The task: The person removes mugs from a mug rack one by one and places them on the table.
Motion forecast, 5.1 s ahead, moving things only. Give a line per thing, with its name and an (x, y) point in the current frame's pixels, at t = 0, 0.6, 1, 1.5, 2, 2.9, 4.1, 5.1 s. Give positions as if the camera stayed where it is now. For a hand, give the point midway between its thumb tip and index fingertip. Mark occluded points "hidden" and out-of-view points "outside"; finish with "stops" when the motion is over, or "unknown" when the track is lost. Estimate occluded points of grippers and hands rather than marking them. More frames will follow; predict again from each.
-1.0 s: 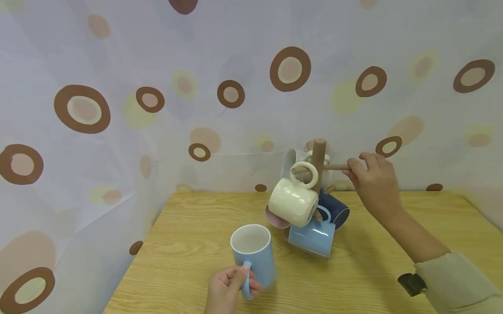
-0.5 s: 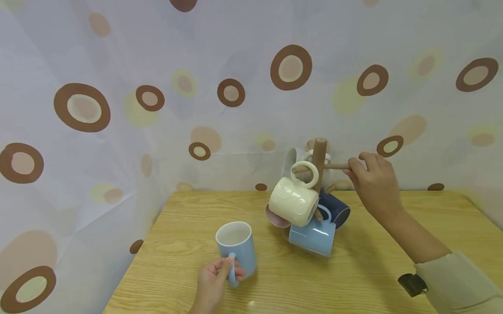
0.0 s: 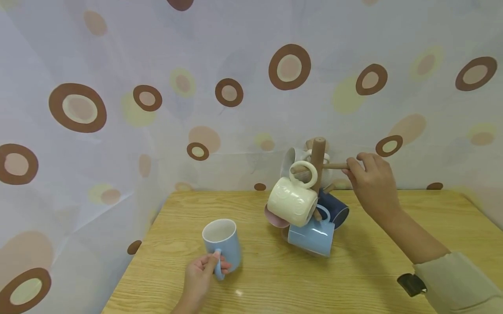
light blue mug with white inside: (222, 246) (212, 239) (204, 235) (200, 229) (202, 228) (200, 233) stops
left hand: (230, 252) (219, 244) (212, 240) (208, 234) (208, 233) (205, 242) (193, 235) (251, 223)

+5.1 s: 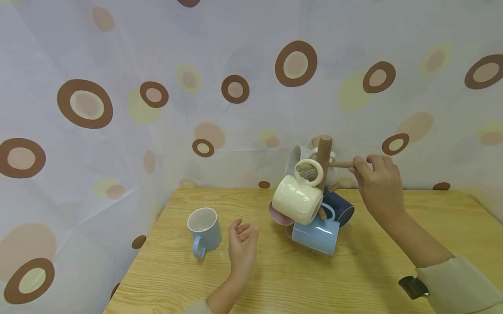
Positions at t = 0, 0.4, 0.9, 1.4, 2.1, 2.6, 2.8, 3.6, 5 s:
cream mug with ring handle: (297, 198) (297, 198) (297, 198) (298, 198) (298, 198) (298, 198) (296, 198) (291, 201) (286, 218)
left hand: (255, 220) (273, 211) (290, 198) (289, 191) (291, 190) (292, 190) (293, 190) (292, 195) (290, 210)
right hand: (354, 165) (355, 166) (355, 165) (354, 166) (354, 166) (354, 165) (354, 166) (354, 166) (333, 208)

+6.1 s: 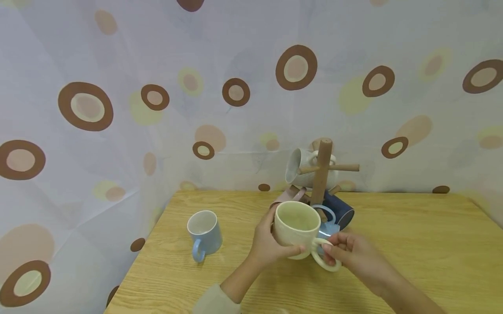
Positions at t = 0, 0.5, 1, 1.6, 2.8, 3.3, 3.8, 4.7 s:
cream mug with ring handle: (298, 229) (304, 235) (314, 239) (338, 249) (390, 239) stops
left hand: (301, 223) (306, 226) (297, 201) (308, 169) stops
right hand: (324, 243) (331, 248) (347, 254) (375, 267) (413, 258) (416, 258) (415, 257) (410, 254)

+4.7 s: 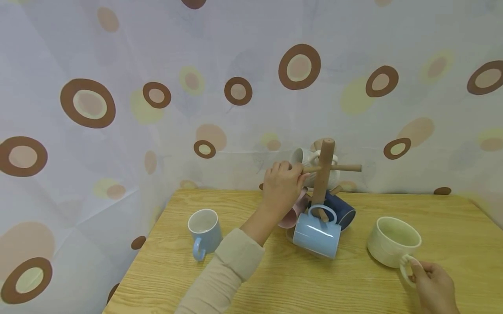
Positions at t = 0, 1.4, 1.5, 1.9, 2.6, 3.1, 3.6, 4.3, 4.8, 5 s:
right hand: (411, 256) (408, 262) (409, 260) (402, 226) (360, 166) (357, 167) (357, 168) (359, 169) (356, 170) (353, 171)

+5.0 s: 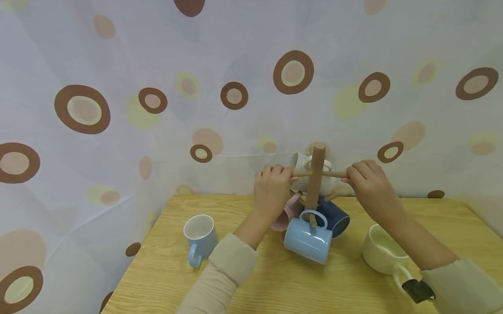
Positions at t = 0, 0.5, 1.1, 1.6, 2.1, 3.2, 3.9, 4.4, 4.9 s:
wooden mug rack: (314, 188) (314, 189) (309, 191) (307, 192) (306, 193) (302, 191) stops
white mug: (309, 174) (313, 176) (318, 180) (320, 179) (324, 175) (324, 175) (324, 186) (323, 187) hidden
left hand: (298, 174) (296, 174) (287, 170) (284, 168) (282, 167) (280, 163) (279, 165) (291, 184) unknown
right hand: (347, 175) (346, 178) (334, 186) (325, 187) (316, 189) (305, 185) (341, 172) (334, 173) unknown

